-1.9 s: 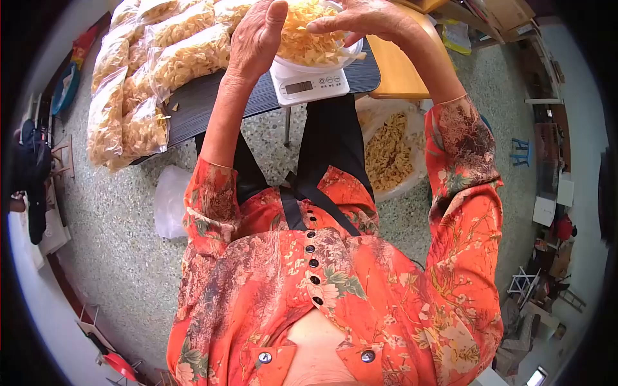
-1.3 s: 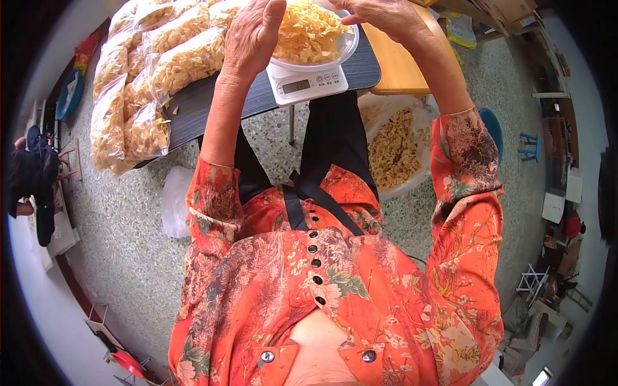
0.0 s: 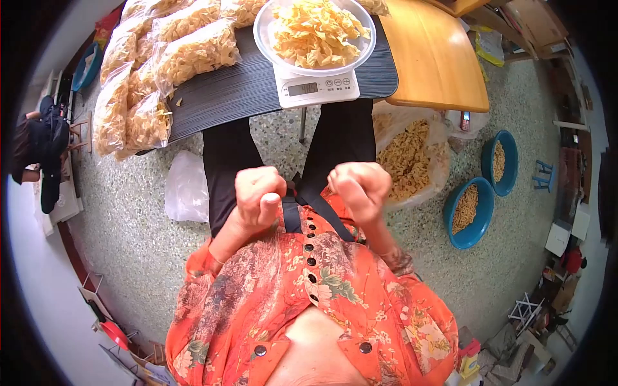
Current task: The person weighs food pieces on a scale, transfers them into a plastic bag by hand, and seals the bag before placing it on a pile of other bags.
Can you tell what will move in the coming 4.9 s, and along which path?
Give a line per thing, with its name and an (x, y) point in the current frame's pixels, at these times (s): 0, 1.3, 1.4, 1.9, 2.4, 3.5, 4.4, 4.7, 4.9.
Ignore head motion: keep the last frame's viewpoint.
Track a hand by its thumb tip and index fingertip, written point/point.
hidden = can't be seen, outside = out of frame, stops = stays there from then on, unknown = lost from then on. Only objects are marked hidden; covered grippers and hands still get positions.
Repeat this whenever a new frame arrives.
handful of dried yellow food strips: hidden hidden hidden hidden (391, 187) (435, 81) hidden hidden hidden
left hand: (280, 194)/(276, 195) (268, 139)/(288, 159) (270, 139)/(289, 160) (269, 149)/(284, 170) (276, 151)/(284, 167) (279, 142)/(286, 156) (331, 68)/(265, 4) (331, 69)/(269, 5) (324, 56)/(272, 1)
right hand: (337, 175)/(356, 194) (398, 168)/(396, 168) (398, 172)/(399, 173) (375, 188)/(383, 189) (382, 187)/(384, 185) (447, 87)/(445, 70) (308, 14)/outside (329, 25)/(334, 23) (330, 32)/(336, 29)

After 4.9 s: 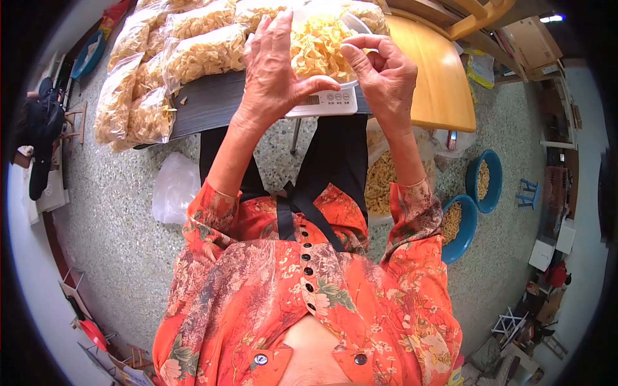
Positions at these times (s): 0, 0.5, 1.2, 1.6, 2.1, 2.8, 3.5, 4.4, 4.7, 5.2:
left hand: (335, 71)/(294, 12) (318, 63)/(281, 12) (248, 106)/(256, 92) (177, 188)/(184, 190) (203, 219)/(205, 221) (198, 202)/(195, 202) (202, 206)/(194, 203) (198, 205)/(191, 200) (197, 201)/(193, 198) (169, 204)/(170, 206)
right hand: (344, 50)/(349, 47) (361, 65)/(364, 63) (307, 165)/(318, 167) (293, 172)/(318, 171) (346, 155)/(362, 157) (362, 141)/(371, 150) (362, 141)/(364, 146) (357, 138)/(360, 145) stops

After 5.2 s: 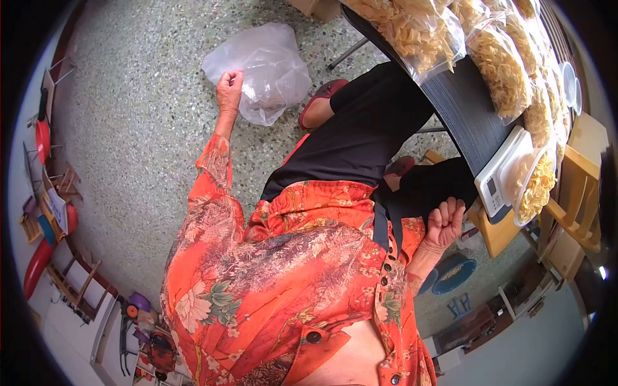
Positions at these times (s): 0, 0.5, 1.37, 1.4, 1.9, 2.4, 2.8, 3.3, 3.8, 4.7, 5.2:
clear plastic zip bag: hidden (277, 84) (419, 181) (420, 181) (420, 176) (414, 186) (433, 203) (423, 198) (416, 202) (434, 199) (429, 204)
left hand: (241, 73)/(240, 74) (215, 71)/(230, 66) (414, 168)/(414, 139) (414, 172)/(413, 140) (417, 137)/(418, 141) (399, 151)/(403, 132) (433, 180)/(443, 172) (433, 201)/(435, 192) (427, 188)/(426, 187) (417, 211)/(427, 210) (417, 213)/(426, 213)
right hand: (464, 209)/(460, 213) (435, 201)/(436, 193) (425, 195)/(425, 193) (427, 194)/(426, 192) (427, 203)/(426, 198) (433, 209)/(427, 208) (442, 210)/(438, 209) (416, 205)/(417, 208) (421, 198)/(418, 197) (447, 194)/(444, 192) (440, 200)/(438, 197)

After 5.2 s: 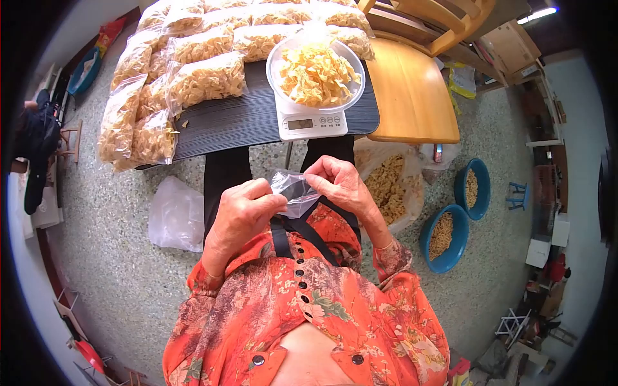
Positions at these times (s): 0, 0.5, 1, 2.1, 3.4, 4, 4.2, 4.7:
clear plastic zip bag: (293, 192) (283, 187) (286, 183) (291, 189) (297, 189) (304, 189) (295, 187) (278, 181)
curled yellow food strip clump: hidden hidden hidden (355, 52) (412, 143) (394, 109) (382, 70) (353, 43)
left hand: (281, 210)/(281, 204) (280, 212)/(285, 207) (282, 210)/(288, 204) (279, 211)/(287, 205) (292, 210)/(295, 205) (298, 209)/(300, 206) (291, 209)/(292, 205) (277, 204)/(278, 200)
right hand: (310, 176)/(310, 176) (368, 66)/(368, 60) (357, 70)/(360, 69) (371, 52)/(367, 61) (426, 151)/(420, 149) (409, 116)/(405, 115) (394, 76)/(392, 74) (365, 43)/(364, 39)

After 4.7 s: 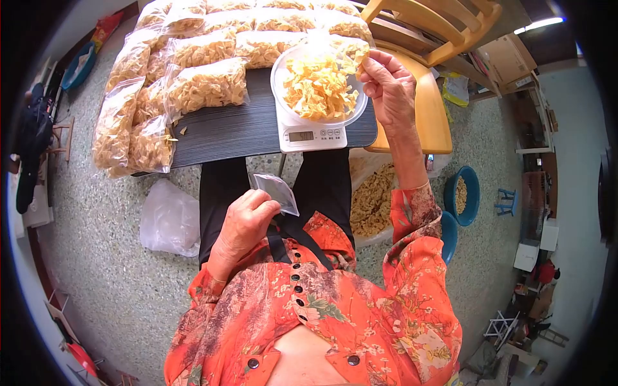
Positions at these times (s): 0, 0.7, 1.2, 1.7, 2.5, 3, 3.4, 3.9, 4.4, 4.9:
curled yellow food strip clump: (354, 58) (360, 59) (360, 50) (374, 58) (369, 90) (348, 52) hidden hidden hidden hidden
small yellow food piece: hidden hidden hidden hidden hidden hidden hidden hidden (370, 88) (377, 198)
right hand: (367, 59)/(366, 55) (368, 53)/(369, 49) (370, 46)/(370, 42) (389, 61)/(386, 55) (381, 92)/(377, 87) (357, 60)/(360, 54) (353, 74)/(357, 71) (350, 84)/(356, 87) (388, 82)/(384, 93) (382, 196)/(383, 195)

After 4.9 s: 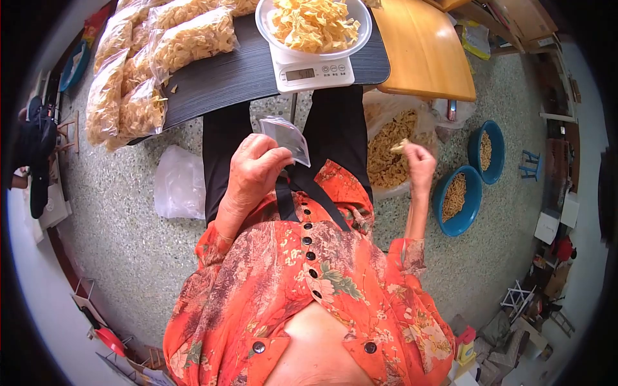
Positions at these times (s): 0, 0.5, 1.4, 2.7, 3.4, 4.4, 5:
clear plastic zip bag: (287, 139) (300, 142) (304, 139) (292, 144) (296, 151) (274, 138) (305, 171)
thin yellow food strip: hidden hidden hidden outside outside (359, 52) hidden
left hand: (287, 159)/(286, 155) (297, 174)/(300, 168) (291, 166)/(298, 160) (285, 166)/(287, 162) (285, 175)/(292, 168) (267, 168)/(268, 163) (295, 196)/(298, 190)
right hand: (405, 144)/(405, 143) (315, 135)/(319, 123) (365, 36)/(365, 33) outside outside (374, 29)/(368, 23) (361, 244)/(347, 234)

